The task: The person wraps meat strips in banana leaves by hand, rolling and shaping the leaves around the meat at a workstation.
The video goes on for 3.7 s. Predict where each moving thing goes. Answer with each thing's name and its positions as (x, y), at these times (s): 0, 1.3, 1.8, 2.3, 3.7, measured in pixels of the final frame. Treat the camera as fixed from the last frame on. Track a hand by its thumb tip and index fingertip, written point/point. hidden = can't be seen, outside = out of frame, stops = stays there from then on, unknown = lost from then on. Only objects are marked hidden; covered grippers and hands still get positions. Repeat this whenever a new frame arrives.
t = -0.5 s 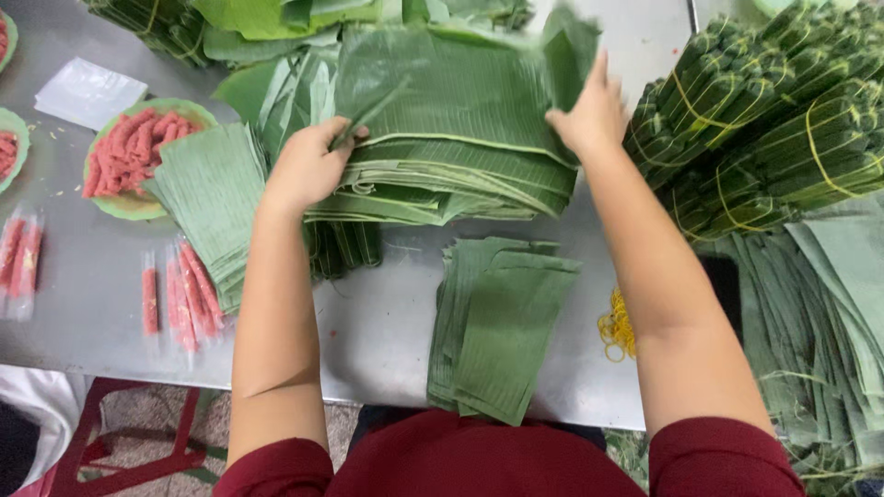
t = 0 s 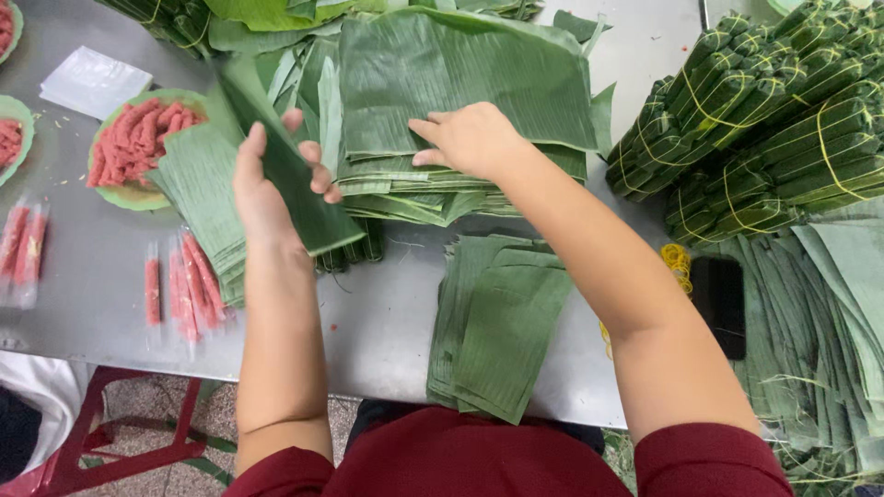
folded banana leaf piece: (283, 159) (191, 210) (235, 263) (530, 350) (487, 322)
large banana leaf sheet: (463, 83) (416, 121) (454, 122) stops
left hand: (267, 134)/(304, 125) (152, 245)/(151, 244) (341, 329)/(355, 284) (492, 286)/(527, 306) (401, 341)/(399, 331)
right hand: (416, 158)/(419, 127) (507, 180)/(490, 164) (455, 212)/(449, 185) (534, 357)/(512, 317) (491, 342)/(475, 318)

